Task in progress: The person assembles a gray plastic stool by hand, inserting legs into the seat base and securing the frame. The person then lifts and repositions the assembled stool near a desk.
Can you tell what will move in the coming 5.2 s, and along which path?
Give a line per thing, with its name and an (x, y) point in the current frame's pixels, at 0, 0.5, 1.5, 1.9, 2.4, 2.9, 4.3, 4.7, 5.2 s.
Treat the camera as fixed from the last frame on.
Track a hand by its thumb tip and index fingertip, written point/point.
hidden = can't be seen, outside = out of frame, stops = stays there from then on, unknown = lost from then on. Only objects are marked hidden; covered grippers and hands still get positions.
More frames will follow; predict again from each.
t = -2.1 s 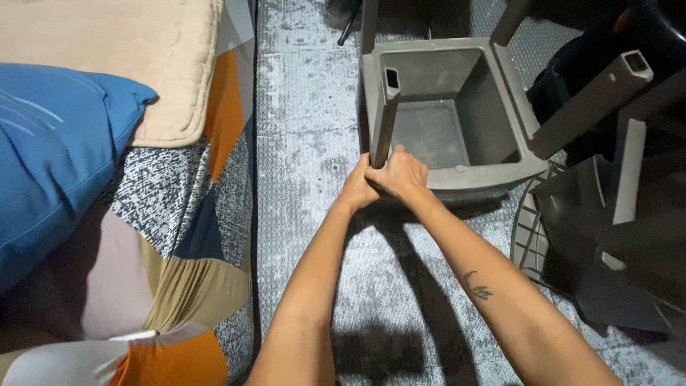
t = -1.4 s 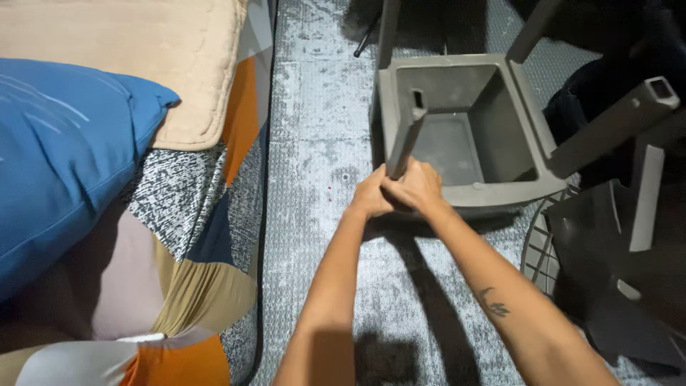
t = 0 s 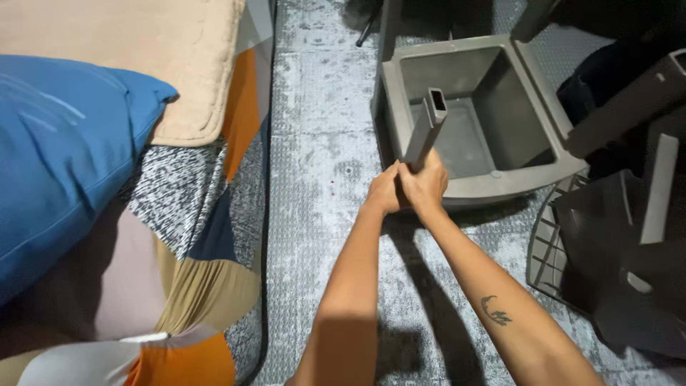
gray plastic frame with legs: (479, 116) (469, 120) (468, 121) (467, 121) (466, 129) (486, 140) (495, 135) (496, 132) (502, 131)
translucent gray plastic drawer: (463, 125) (456, 128) (456, 127) (456, 125) (454, 126) (482, 141) (484, 136) (484, 135) (491, 134)
left hand: (417, 193)/(406, 163) (416, 203)/(404, 158) (413, 200)/(402, 161) (412, 202)/(402, 163) (388, 217)/(387, 183) (388, 160)/(361, 125) (407, 168)/(399, 146) (406, 175)/(395, 151) (410, 177)/(390, 157)
right hand: (402, 163)/(417, 151) (391, 176)/(405, 157) (391, 172)/(407, 161) (391, 177)/(403, 167) (438, 203)/(438, 159) (516, 230)/(505, 197) (389, 164)/(412, 141) (390, 154)/(409, 150) (390, 150)/(409, 149)

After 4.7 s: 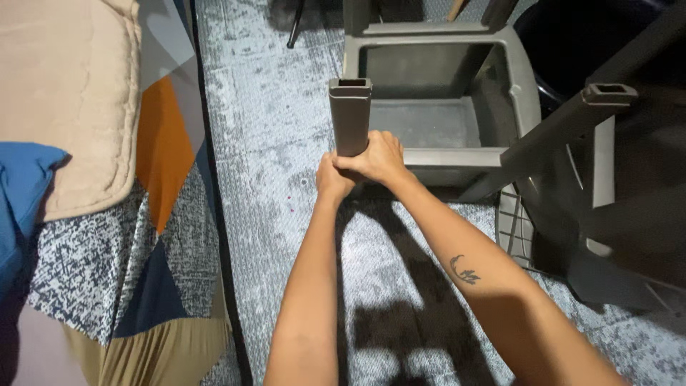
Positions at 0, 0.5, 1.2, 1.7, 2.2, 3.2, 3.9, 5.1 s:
gray plastic frame with legs: (437, 105) (440, 104) (434, 103) (434, 105) (436, 110) (441, 118) (482, 128) (474, 121)
translucent gray plastic drawer: (427, 112) (430, 110) (427, 110) (426, 112) (429, 116) (435, 123) (481, 132) (469, 122)
left hand: (364, 172)/(347, 150) (369, 172)/(345, 157) (371, 172)/(348, 155) (368, 169)/(352, 147) (367, 171)/(352, 147) (366, 180)/(346, 167) (529, 183)/(510, 160) (465, 200)/(447, 184)
right hand: (335, 161)/(356, 149) (334, 157)/(356, 148) (336, 155)/(356, 145) (344, 162)/(356, 142) (379, 167)/(368, 142) (458, 199)/(470, 195) (515, 192)/(527, 167) (479, 200)/(476, 176)

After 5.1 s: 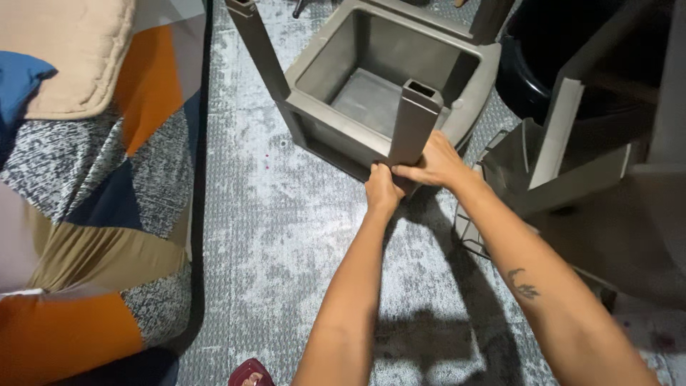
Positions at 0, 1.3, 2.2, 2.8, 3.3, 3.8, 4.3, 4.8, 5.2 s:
gray plastic frame with legs: (386, 91) (400, 92) (395, 96) (396, 78) (406, 74) (371, 66) (362, 66) (363, 65) (368, 74)
translucent gray plastic drawer: (381, 91) (393, 92) (384, 101) (385, 85) (398, 85) (367, 81) (362, 101) (359, 160) (367, 176)
left hand: (406, 183)/(390, 165) (395, 182)/(383, 152) (405, 184)/(382, 151) (408, 181)/(383, 146) (374, 184)/(364, 163) (288, 145)/(275, 137) (373, 153)/(360, 167) (362, 233)/(347, 225) (380, 262)/(388, 261)
right hand: (397, 172)/(400, 151) (386, 170)/(379, 128) (373, 141)/(380, 135) (379, 143)/(384, 134) (410, 141)/(414, 85) (455, 98)/(481, 60) (436, 76)/(448, 61) (433, 76)/(447, 61) (437, 80)/(455, 57)

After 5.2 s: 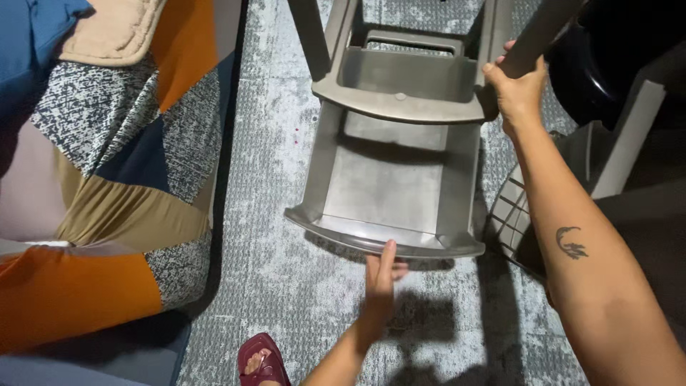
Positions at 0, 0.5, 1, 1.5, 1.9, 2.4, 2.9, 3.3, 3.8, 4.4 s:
gray plastic frame with legs: (413, 51) (405, 61) (420, 65) (421, 65) (417, 57) (409, 29) (409, 29) (409, 29) (409, 29) (418, 21)
translucent gray plastic drawer: (391, 161) (382, 162) (398, 170) (399, 179) (398, 201) (418, 214) (317, 131) (228, 114) (230, 98) (230, 98)
left hand: (388, 250)/(394, 250) (423, 166)/(422, 150) (419, 134)/(434, 114) (429, 125)/(437, 119) (422, 111)/(425, 110) (403, 73)/(415, 41) (336, 25)/outside (349, 44)/(358, 17) (414, 69)/(430, 47) (471, 99)/(462, 59)
right hand: (486, 72)/(511, 50) (428, 160)/(445, 130) (382, 264)/(376, 244) (392, 274)/(380, 258) (396, 294)/(386, 283) (441, 217)/(438, 167) (332, 74)/(335, 58) (231, 63)/(242, 48) (443, 83)/(446, 78) (466, 103)/(488, 74)

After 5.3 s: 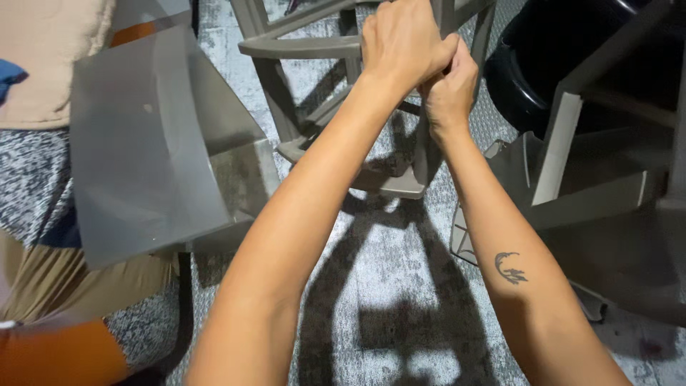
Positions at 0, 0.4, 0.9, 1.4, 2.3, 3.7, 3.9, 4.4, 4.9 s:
gray plastic frame with legs: (370, 75) (366, 88) (370, 103) (381, 109) (343, 105) (324, 110) (330, 98) (339, 94) (337, 94)
left hand: (453, 32)/(423, 8) (441, 28)/(409, 18) (351, 48)/(318, 25) (289, 65)/(286, 55) (416, 58)/(440, 31) (418, 73)/(438, 54) (401, 103)/(445, 61) (413, 84)/(444, 65) (414, 80)/(445, 65)
right hand: (424, 51)/(432, 57) (414, 64)/(426, 44) (463, 93)/(498, 73) (475, 111)/(513, 88) (419, 138)/(460, 123) (400, 111)/(423, 92) (405, 108)/(422, 90) (406, 107)/(422, 91) (409, 111)/(432, 93)

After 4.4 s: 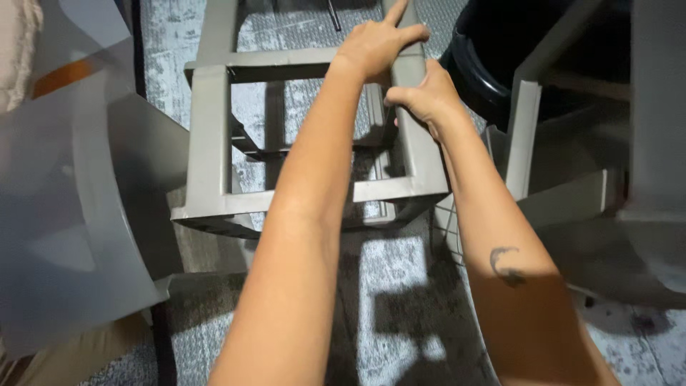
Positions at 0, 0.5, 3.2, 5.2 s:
left hand: (393, 66)/(425, 39) (393, 60)/(425, 38) (348, 55)/(322, 23) unknown
right hand: (390, 98)/(405, 75) (394, 100)/(416, 75) (377, 75)/(410, 35) (393, 170)/(393, 171)

